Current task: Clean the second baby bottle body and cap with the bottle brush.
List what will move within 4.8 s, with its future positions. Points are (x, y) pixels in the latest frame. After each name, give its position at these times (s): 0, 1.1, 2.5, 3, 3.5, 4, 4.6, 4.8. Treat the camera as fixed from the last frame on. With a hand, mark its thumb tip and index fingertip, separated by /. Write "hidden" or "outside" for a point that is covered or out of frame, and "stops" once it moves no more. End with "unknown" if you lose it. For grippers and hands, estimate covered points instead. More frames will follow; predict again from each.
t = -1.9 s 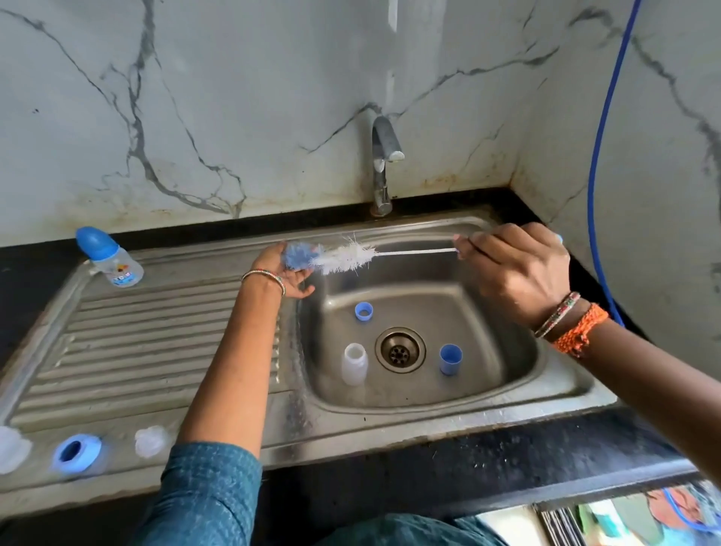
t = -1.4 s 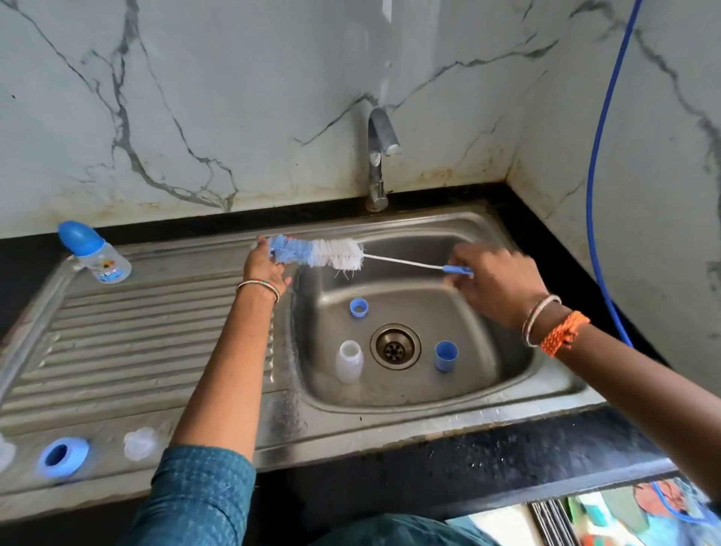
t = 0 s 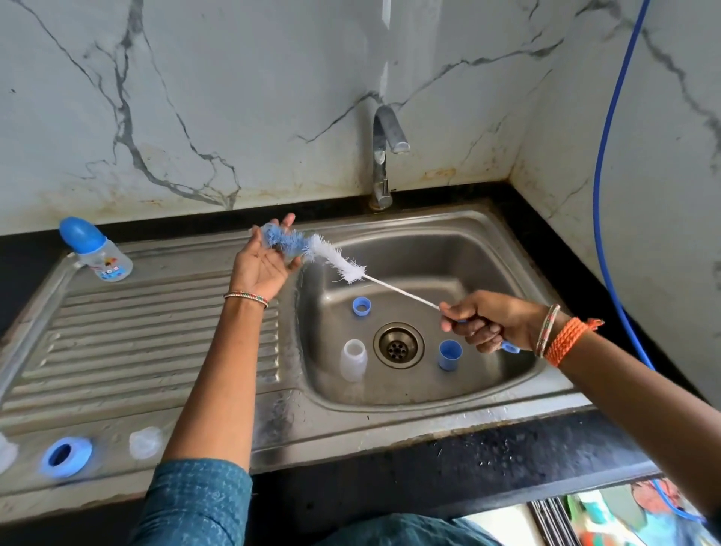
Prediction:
blue and white bottle brush: (375, 280) (377, 292) (373, 260) (393, 292) (439, 238) (431, 259) (481, 256) (484, 251)
clear bottle nipple: (267, 234) (271, 242) (271, 245) (276, 243) (352, 299) (344, 329) hidden hidden
blue bottle cap: (449, 355) (449, 355) (449, 355) (449, 355) (449, 355) (449, 355) (449, 337) (449, 331)
left hand: (265, 224)/(278, 224) (276, 238)/(285, 232) (264, 236)/(284, 233) (268, 236)/(289, 232) (359, 314)/(357, 303) (340, 337)/(343, 327) (470, 345)/(441, 343) (456, 325)/(458, 332)
right hand: (440, 304)/(447, 327) (451, 304)/(461, 324) (445, 279)/(454, 272) (470, 317)/(481, 325) (488, 276)/(483, 294) (485, 287)/(476, 306) (535, 297)/(526, 305) (544, 296)/(527, 293)

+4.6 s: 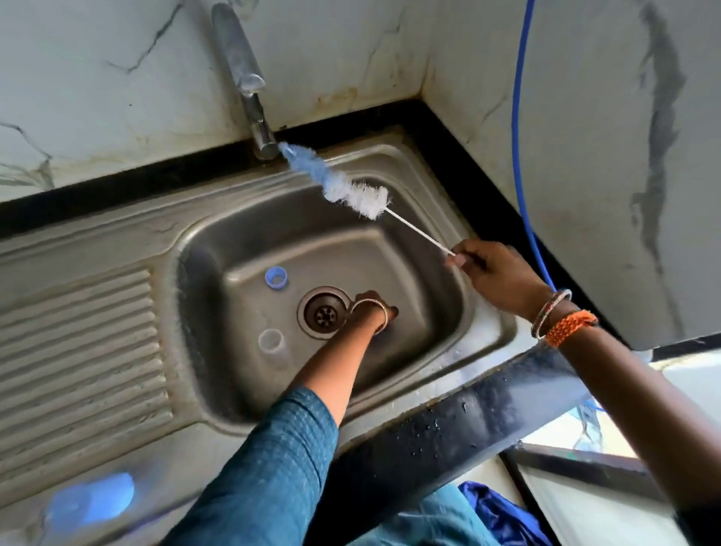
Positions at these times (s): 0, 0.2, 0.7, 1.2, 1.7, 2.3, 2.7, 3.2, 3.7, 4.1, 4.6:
blue and white bottle brush: (393, 214) (396, 206) (294, 238) (338, 267) (336, 278) (331, 294) (305, 284) (309, 298) (289, 282) (282, 268) (282, 269)
blue bottle cap: (374, 301) (373, 296) (255, 265) (154, 268) (169, 274) (162, 293) (199, 287) (182, 299) (153, 278) (140, 256) (141, 250)
left hand: (398, 302)/(369, 302) (380, 287)/(383, 295) (249, 257)/(275, 264) (126, 260)/(167, 266) (150, 252)/(178, 277) (153, 273)/(178, 294) (190, 266)/(207, 286) (158, 272)/(181, 276) (137, 257)/(142, 267) (117, 237)/(128, 241) (110, 234)/(138, 231)
right hand: (455, 256)/(447, 266) (465, 252)/(448, 250) (383, 250)/(376, 262) (437, 287)/(438, 299) (455, 293)/(442, 285) (454, 289)/(435, 285) (446, 257)/(426, 262) (424, 287)/(416, 283) (399, 285)/(407, 276) (383, 269)/(390, 272) (383, 262)/(381, 269)

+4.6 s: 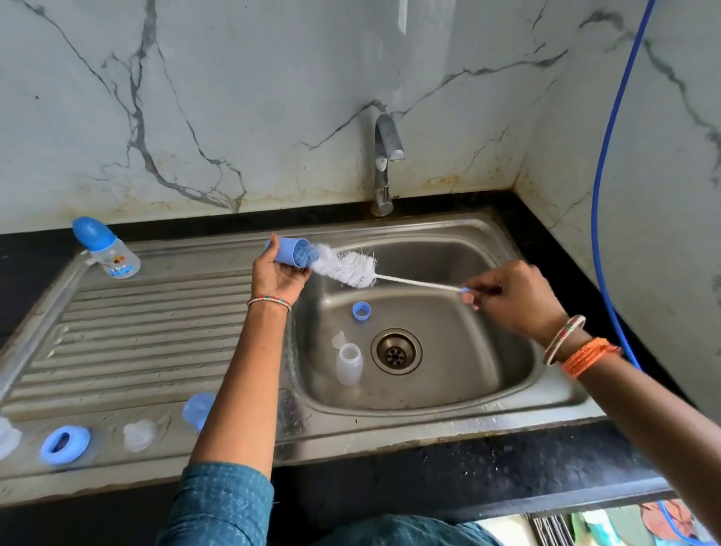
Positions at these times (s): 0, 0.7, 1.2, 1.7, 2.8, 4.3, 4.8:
blue and white bottle brush: (385, 278) (379, 282) (381, 282) (380, 282) (382, 292) (394, 285) (412, 312)
blue bottle cap: (291, 251) (283, 255) (284, 267) (289, 270) (290, 265) (308, 279) (332, 282)
left hand: (279, 235)/(292, 239) (274, 230)/(277, 241) (265, 238)/(284, 251) (282, 251)/(281, 258) (280, 238)/(290, 252) (308, 263)/(307, 270) (325, 267)/(324, 273)
right hand: (465, 288)/(462, 294) (460, 302)/(454, 305) (466, 291)/(450, 280) (463, 289)/(450, 289) (456, 324)/(444, 335) (481, 298)/(462, 281) (503, 326)/(496, 322)

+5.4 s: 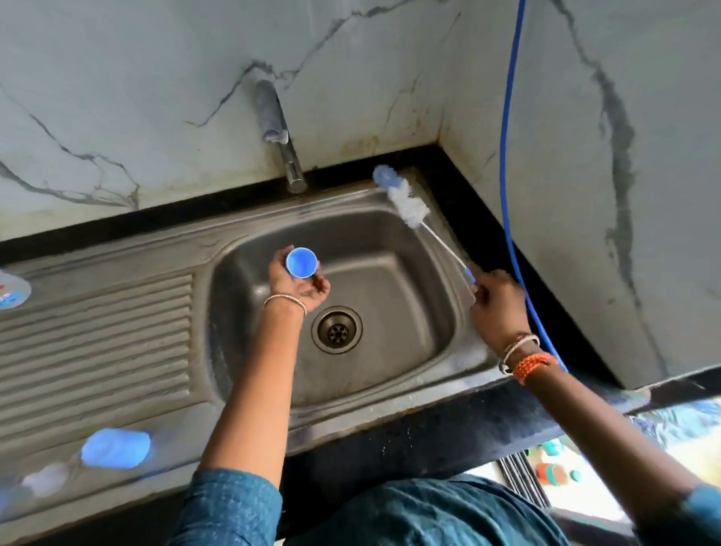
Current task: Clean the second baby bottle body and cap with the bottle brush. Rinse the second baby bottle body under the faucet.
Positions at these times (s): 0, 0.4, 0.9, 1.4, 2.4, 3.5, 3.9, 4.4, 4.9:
blue and white bottle brush: (428, 230) (488, 232) stops
blue bottle cap: (301, 263) (383, 276) (372, 322) (372, 327) (374, 335) stops
translucent baby bottle body: (284, 352) (284, 352) (284, 352) (284, 352) (287, 241) (296, 242) (289, 244) (287, 237) (285, 234)
chrome faucet handle: (294, 175) (294, 175) (294, 175) (294, 175) (290, 171) (276, 157) stops
left hand: (294, 248)/(313, 261) (379, 260)/(383, 276) (306, 282)/(314, 280) (247, 325)/(250, 318) (269, 221)/(274, 227) (289, 226)/(280, 233) (267, 223)/(282, 232) (258, 219)/(274, 233) (280, 214)/(269, 224)
right hand: (481, 292)/(470, 269) (503, 301)/(527, 268) (370, 330)/(360, 314) (297, 350)/(288, 311) (291, 173)/(288, 176) (287, 209)/(287, 223) (293, 214)/(294, 217) (292, 201)/(304, 227) (292, 190)/(295, 216)

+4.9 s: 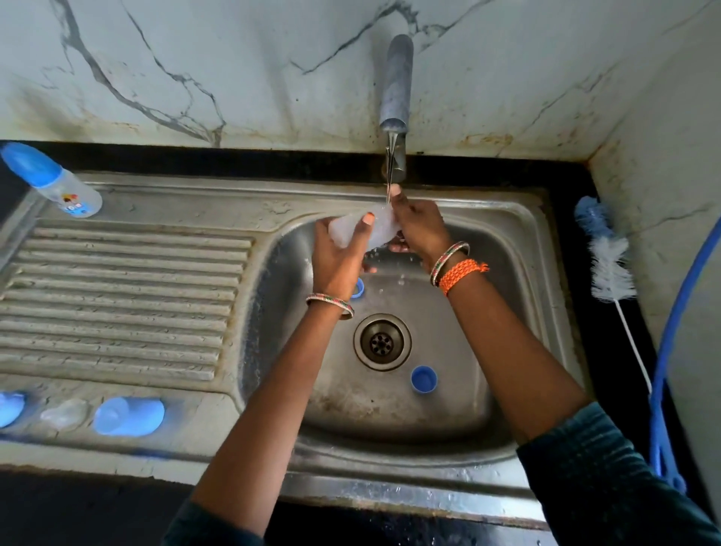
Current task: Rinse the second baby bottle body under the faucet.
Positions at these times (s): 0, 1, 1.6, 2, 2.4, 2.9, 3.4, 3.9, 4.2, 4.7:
translucent baby bottle body: (363, 229) (370, 221) (382, 236) (377, 224) (381, 211) (388, 205) (396, 200) (384, 232) (367, 226) (362, 217)
left hand: (367, 215)/(350, 220) (348, 208)/(367, 228) (367, 225)/(373, 242) (361, 239)/(388, 246) (370, 228)/(396, 238) (382, 214)/(406, 234) (386, 220)/(393, 216) (358, 250)/(374, 255) (350, 226)/(371, 232) (341, 202)/(360, 220)
right hand: (390, 187)/(382, 217) (381, 178)/(394, 212) (384, 201)/(383, 201) (361, 190)/(361, 181) (368, 189)/(356, 178) (370, 214)/(363, 190) (386, 169)/(386, 181) (368, 237)/(392, 201) (370, 207)/(376, 214) (427, 219)/(380, 198)

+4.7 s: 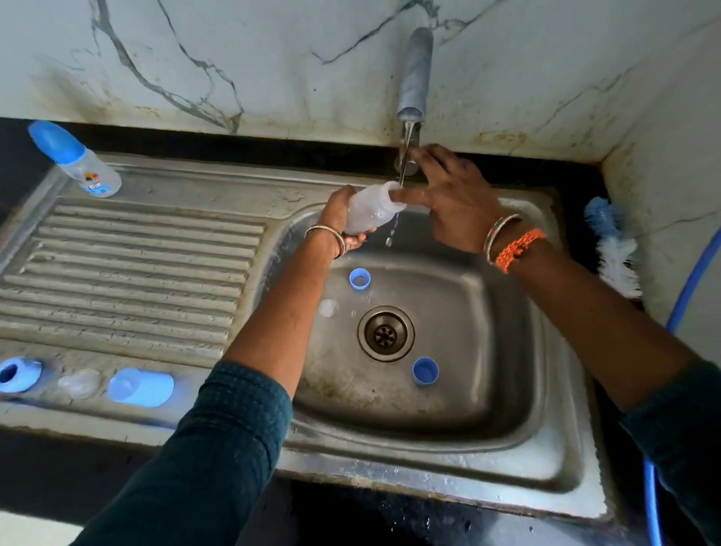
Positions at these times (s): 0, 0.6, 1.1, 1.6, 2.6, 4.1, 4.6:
translucent baby bottle body: (373, 208) (378, 215) (384, 220) (380, 255) (400, 209) (387, 225) (386, 216)
left hand: (353, 192)/(371, 210) (367, 215)/(392, 226) (361, 211)/(393, 225) (332, 244)/(343, 244) (374, 200)/(389, 198) (378, 233)/(400, 253) (353, 232)/(376, 236)
right hand: (437, 212)/(392, 189) (390, 204)/(385, 199) (380, 201)/(398, 185) (371, 239)/(384, 231) (413, 218)/(398, 212) (366, 205)/(372, 194) (364, 205)/(382, 194)

